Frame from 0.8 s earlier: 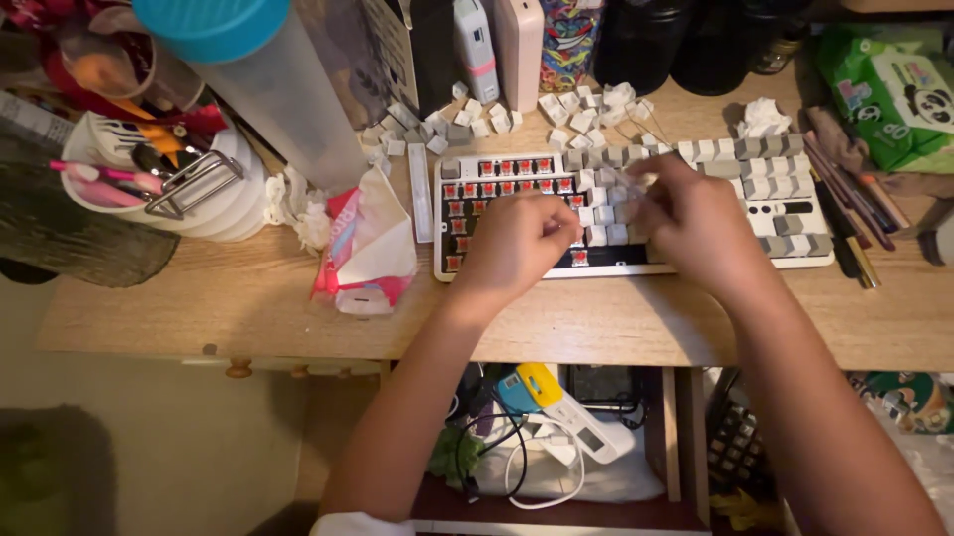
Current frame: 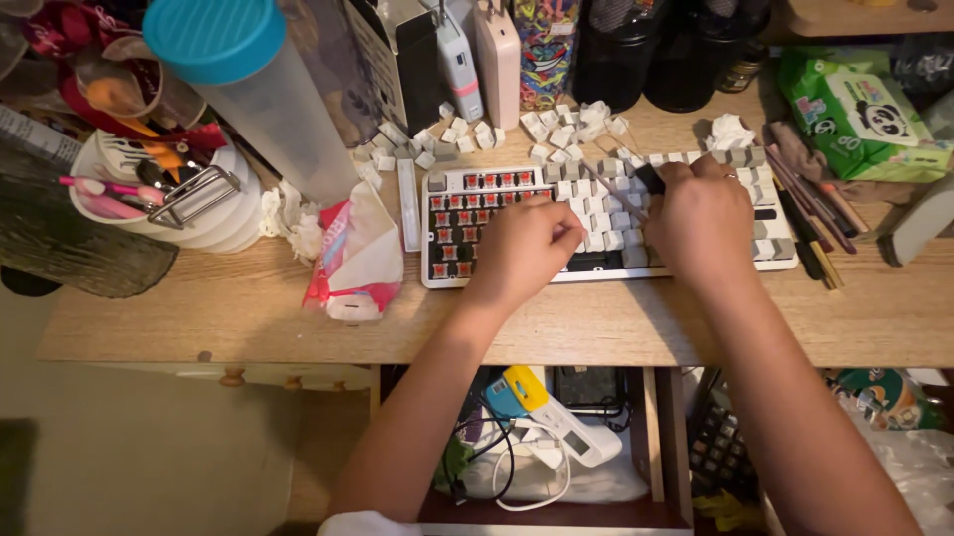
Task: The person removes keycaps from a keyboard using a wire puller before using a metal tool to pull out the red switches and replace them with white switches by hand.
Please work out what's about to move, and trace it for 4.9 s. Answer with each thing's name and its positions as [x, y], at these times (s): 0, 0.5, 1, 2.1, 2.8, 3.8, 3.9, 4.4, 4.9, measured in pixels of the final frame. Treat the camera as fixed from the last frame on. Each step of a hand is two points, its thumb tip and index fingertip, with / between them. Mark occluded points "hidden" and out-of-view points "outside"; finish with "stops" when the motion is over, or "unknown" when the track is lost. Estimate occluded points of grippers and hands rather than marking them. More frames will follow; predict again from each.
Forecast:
black-handled wire keycap and switch puller: [648, 180] [654, 151] [568, 179] [579, 134] [581, 168] [563, 214] [560, 213] [566, 207] [567, 208]
left hand: [578, 231]/[574, 232] [548, 218]/[541, 214] [538, 228]/[531, 216] [549, 182]/[543, 165] [539, 215]/[538, 209] [539, 223]/[528, 215] [539, 223]/[528, 214] [541, 227]/[529, 223] [540, 230]/[536, 227]
right hand: [661, 202]/[668, 173] [649, 178]/[659, 155] [550, 208]/[559, 193] [561, 174]/[560, 149] [573, 205]/[567, 175] [562, 236]/[550, 205] [561, 234]/[546, 206] [567, 231]/[561, 205] [567, 232]/[561, 207]

